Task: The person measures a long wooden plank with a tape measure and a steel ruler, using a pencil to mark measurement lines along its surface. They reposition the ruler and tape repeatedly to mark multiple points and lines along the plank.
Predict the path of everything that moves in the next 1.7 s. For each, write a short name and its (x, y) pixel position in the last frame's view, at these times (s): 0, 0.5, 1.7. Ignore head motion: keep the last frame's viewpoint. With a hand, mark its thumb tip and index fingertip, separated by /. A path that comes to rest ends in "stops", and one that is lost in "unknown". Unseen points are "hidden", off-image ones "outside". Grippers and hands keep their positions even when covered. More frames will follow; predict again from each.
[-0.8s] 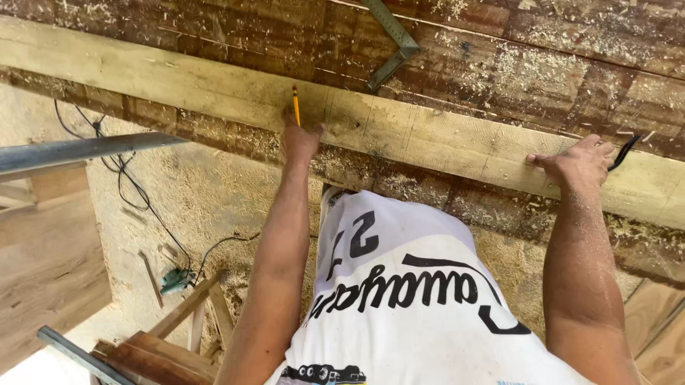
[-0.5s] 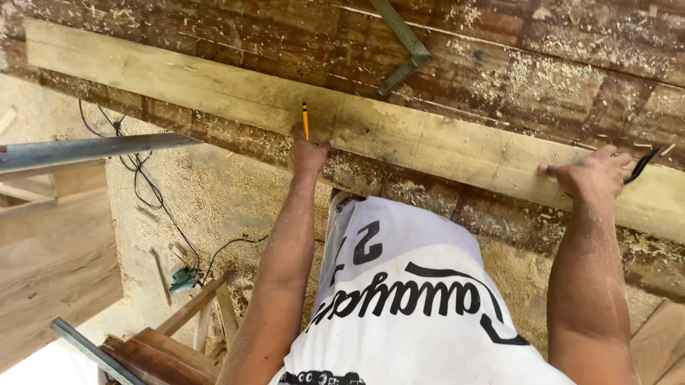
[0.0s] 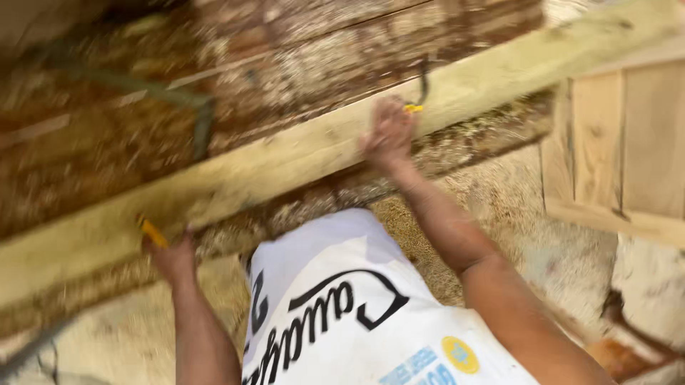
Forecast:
yellow pencil: (152, 232) (146, 226) (270, 304)
steel L-shaped square ruler: (161, 91) (161, 91) (115, 100)
black and yellow tape measure: (410, 110) (394, 116) hidden
left hand: (189, 225)/(141, 231) (185, 226)/(138, 233) (278, 303)/(283, 304)
right hand: (362, 134)/(385, 90) (476, 94)/(525, 72) (190, 98)/(200, 69)

